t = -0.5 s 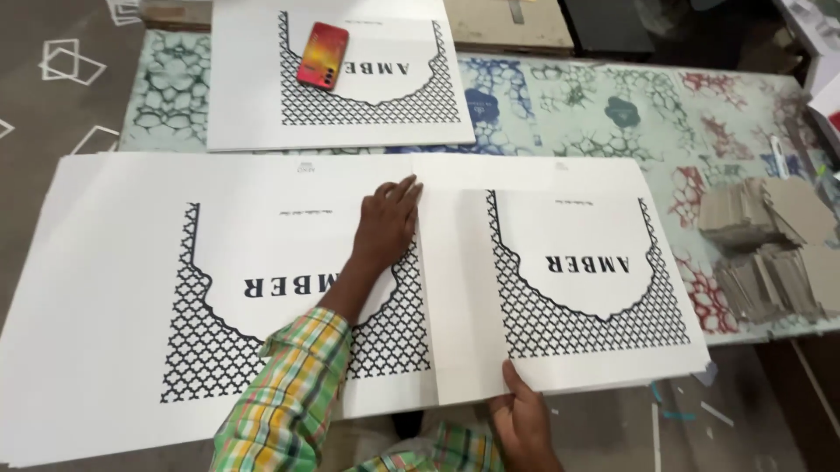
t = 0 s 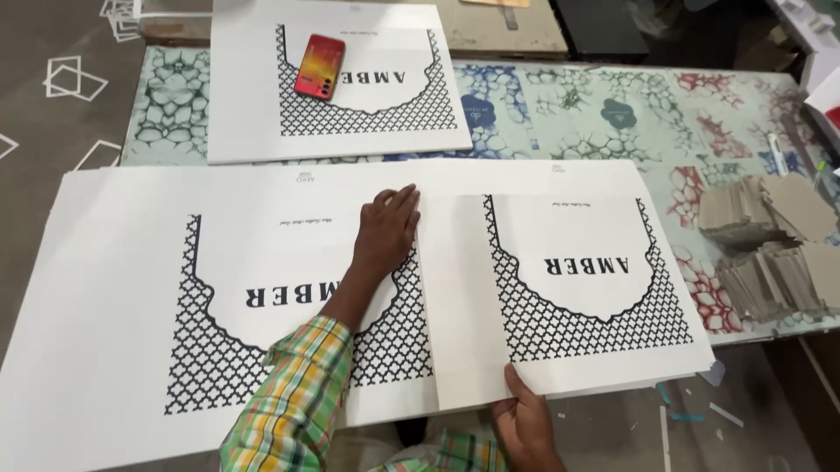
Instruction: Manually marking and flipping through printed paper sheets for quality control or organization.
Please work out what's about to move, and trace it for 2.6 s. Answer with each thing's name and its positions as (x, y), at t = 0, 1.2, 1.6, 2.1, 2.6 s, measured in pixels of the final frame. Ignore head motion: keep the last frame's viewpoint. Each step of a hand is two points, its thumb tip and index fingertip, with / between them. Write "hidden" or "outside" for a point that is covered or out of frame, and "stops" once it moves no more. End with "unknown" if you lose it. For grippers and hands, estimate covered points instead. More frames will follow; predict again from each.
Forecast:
white paper sheet with AMBER print and black lattice pattern: (559, 275) (559, 272) (560, 273) (548, 261) (547, 257)
right hand: (513, 369)/(512, 355) (522, 364)/(515, 350) (525, 375)/(514, 368) (526, 374)/(514, 377) (525, 371)/(513, 377)

